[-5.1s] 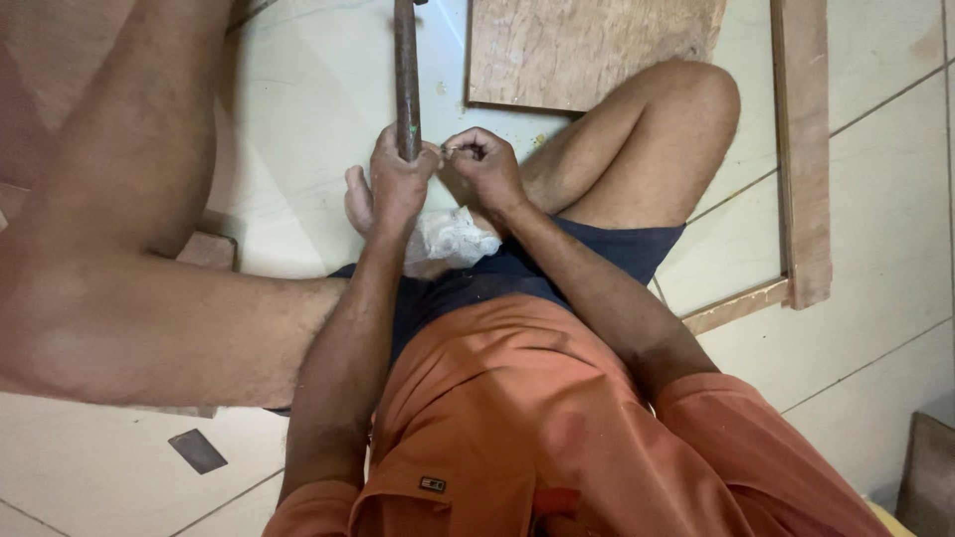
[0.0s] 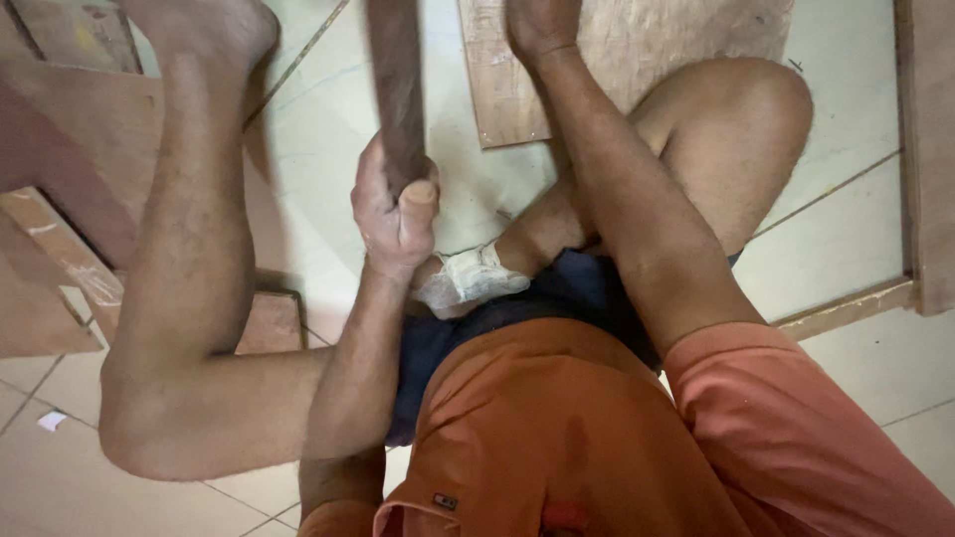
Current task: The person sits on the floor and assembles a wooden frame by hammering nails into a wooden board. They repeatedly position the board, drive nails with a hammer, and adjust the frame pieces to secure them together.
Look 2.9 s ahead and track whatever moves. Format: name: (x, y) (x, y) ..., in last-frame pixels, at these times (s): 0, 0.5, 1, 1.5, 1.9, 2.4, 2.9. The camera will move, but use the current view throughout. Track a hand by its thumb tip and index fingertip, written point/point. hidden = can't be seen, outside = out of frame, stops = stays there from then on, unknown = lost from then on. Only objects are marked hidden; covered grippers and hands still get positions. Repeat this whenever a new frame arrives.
small hammer with dark handle: (397, 67) (422, 81) (393, 118) (377, 155) (384, 147) (403, 122) (424, 116)
left hand: (425, 180)/(410, 133) (438, 153)/(415, 113) (415, 197)/(415, 194) (418, 186)/(424, 188) (428, 180)/(433, 180) (460, 199)/(441, 175) (469, 194)/(450, 180)

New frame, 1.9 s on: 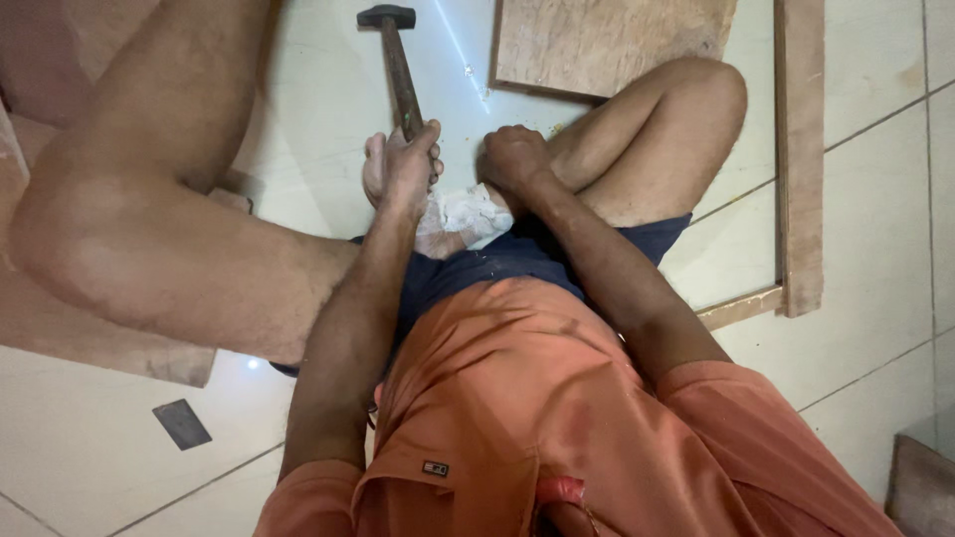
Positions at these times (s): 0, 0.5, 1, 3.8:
small hammer with dark handle: (400, 82) (427, 60) (445, 64) (458, 27)
square plywood-topped frame, mottled: (615, 22) (615, 22) (615, 22) (612, 50)
left hand: (433, 123)/(433, 129) (461, 144)/(444, 123) (467, 145)/(450, 132) (483, 49)/(456, 25)
right hand: (486, 159)/(494, 156) (483, 133)/(483, 136) (478, 159)/(485, 157) (508, 15)/(522, 35)

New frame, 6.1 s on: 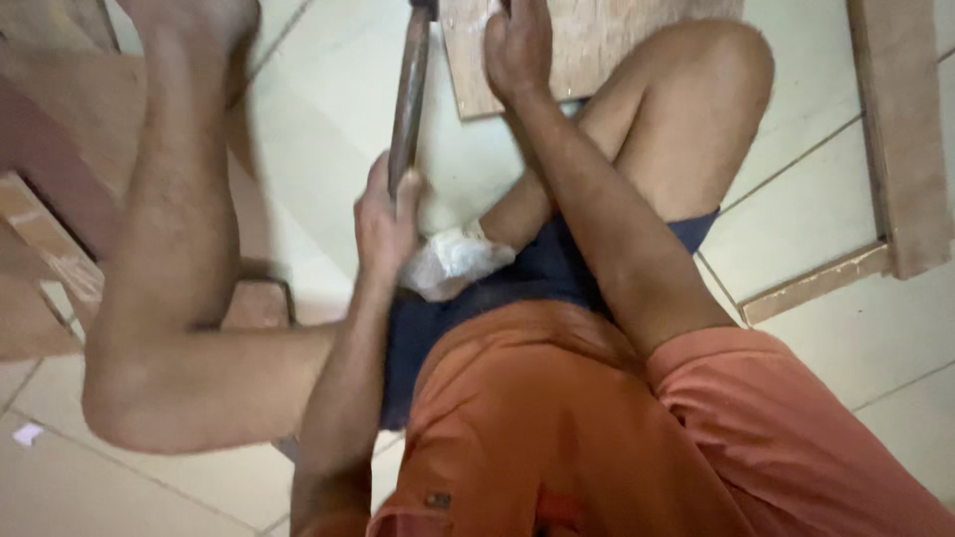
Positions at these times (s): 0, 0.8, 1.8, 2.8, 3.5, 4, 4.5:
small hammer with dark handle: (410, 87) (344, 100) (365, 80) (371, 66) (367, 68) (361, 71) (362, 76)
square plywood-topped frame, mottled: (589, 27) outside outside outside outside stops
left hand: (413, 172)/(395, 148) (403, 135)/(380, 126) (421, 131)/(406, 123) (426, 126)/(402, 111) (428, 129)/(394, 103) (421, 131)/(379, 104) (425, 137)/(385, 111)
right hand: (504, 17)/outside outside outside outside outside unknown

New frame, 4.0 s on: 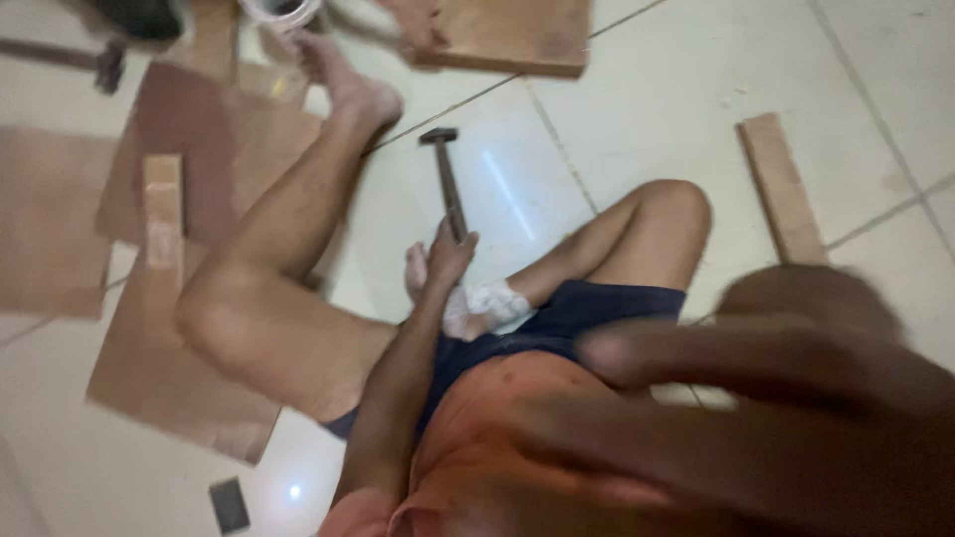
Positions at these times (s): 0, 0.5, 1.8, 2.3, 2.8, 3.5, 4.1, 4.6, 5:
small hammer with dark handle: (449, 182) (449, 185) (453, 179) (452, 181) (455, 181) (465, 175) (469, 169) (462, 166) (449, 188)
left hand: (477, 228)/(451, 207) (479, 233)/(453, 213) (483, 229)/(459, 208) (483, 231)/(458, 208) (484, 231)/(460, 207) (495, 218)/(482, 211) (498, 212)/(475, 196) (481, 215)/(462, 201) outside

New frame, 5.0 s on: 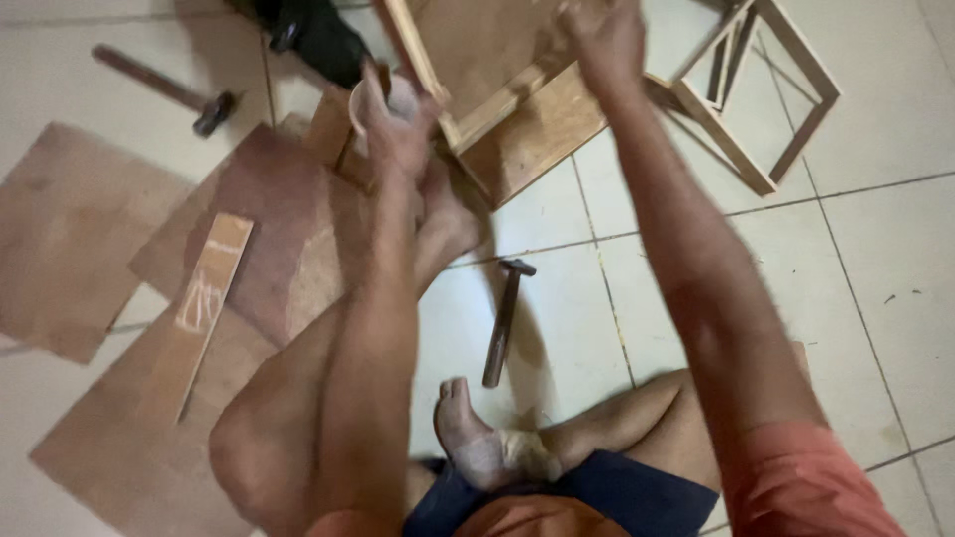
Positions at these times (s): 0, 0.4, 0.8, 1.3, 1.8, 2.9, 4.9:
deep wooden drawer box: (485, 45) outside (622, 190) (671, 364) (695, 402) (608, 322) (611, 316)
left hand: (440, 96)/(372, 61) (421, 92)/(380, 50) (432, 310)/(399, 260) (537, 288)/(521, 268) (563, 340)/(566, 297) (535, 365)/(520, 347) (513, 332)/(504, 323)
right hand: (560, 6)/outside (648, 66)/(678, 25) (810, 163)/(830, 73) (702, 424)/(817, 366) (648, 365)/(666, 345) (656, 355)/(703, 324) (677, 340)/(680, 343)

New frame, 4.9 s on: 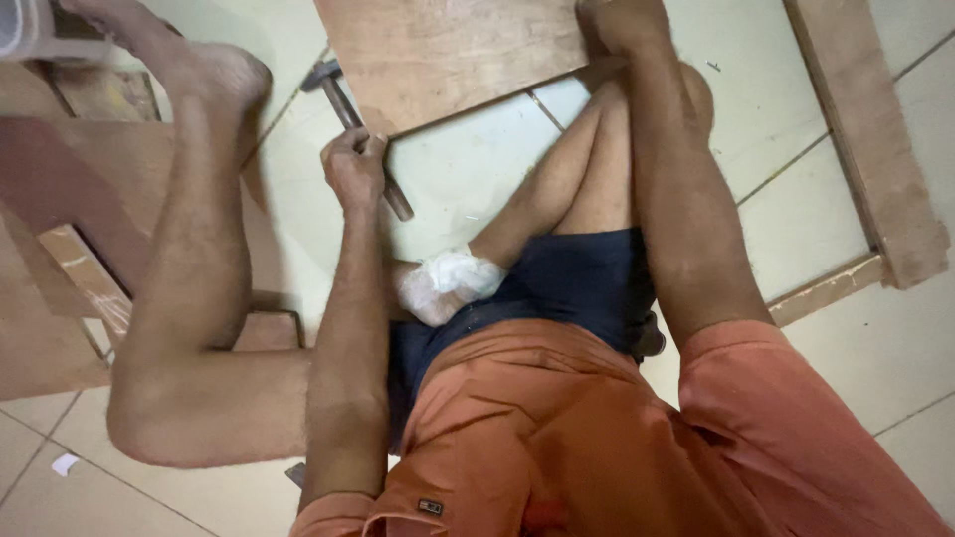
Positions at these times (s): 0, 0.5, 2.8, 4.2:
deep wooden drawer box: (455, 33) (441, 27) (418, 88) (442, 46)
left hand: (381, 132)/(367, 129) (501, 129)/(480, 52) (277, 90)/(295, 104) (363, 149)/(362, 128)

